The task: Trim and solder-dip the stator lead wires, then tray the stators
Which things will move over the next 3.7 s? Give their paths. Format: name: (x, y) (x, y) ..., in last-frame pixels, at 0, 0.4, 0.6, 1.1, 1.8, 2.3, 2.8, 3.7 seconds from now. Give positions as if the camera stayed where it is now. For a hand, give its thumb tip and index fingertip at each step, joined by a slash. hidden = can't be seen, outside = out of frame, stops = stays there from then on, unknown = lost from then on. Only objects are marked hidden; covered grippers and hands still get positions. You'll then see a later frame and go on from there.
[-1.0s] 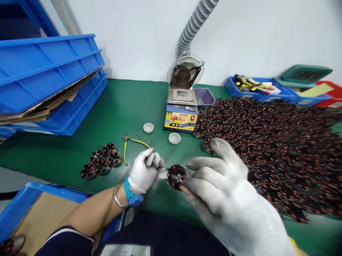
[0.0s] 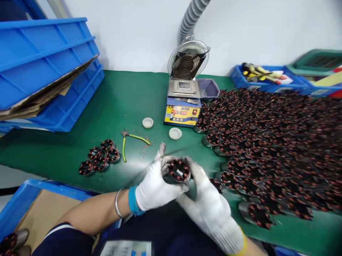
copper-wound stator: (177, 171) (186, 181) (188, 186) (196, 184) (195, 178) (188, 136) (189, 129) hidden
left hand: (190, 188)/(166, 144) (182, 173)/(178, 173) (171, 183)/(159, 184) (170, 160)/(162, 170) (176, 165)/(167, 173) (187, 196)/(176, 188) (187, 199)/(175, 190) (176, 183)/(171, 174)
right hand: (184, 182)/(189, 159) (190, 183)/(183, 167) (198, 189)/(183, 171) (200, 186)/(191, 168) (194, 185)/(189, 166) (187, 141)/(185, 129) (185, 135)/(187, 120) unknown

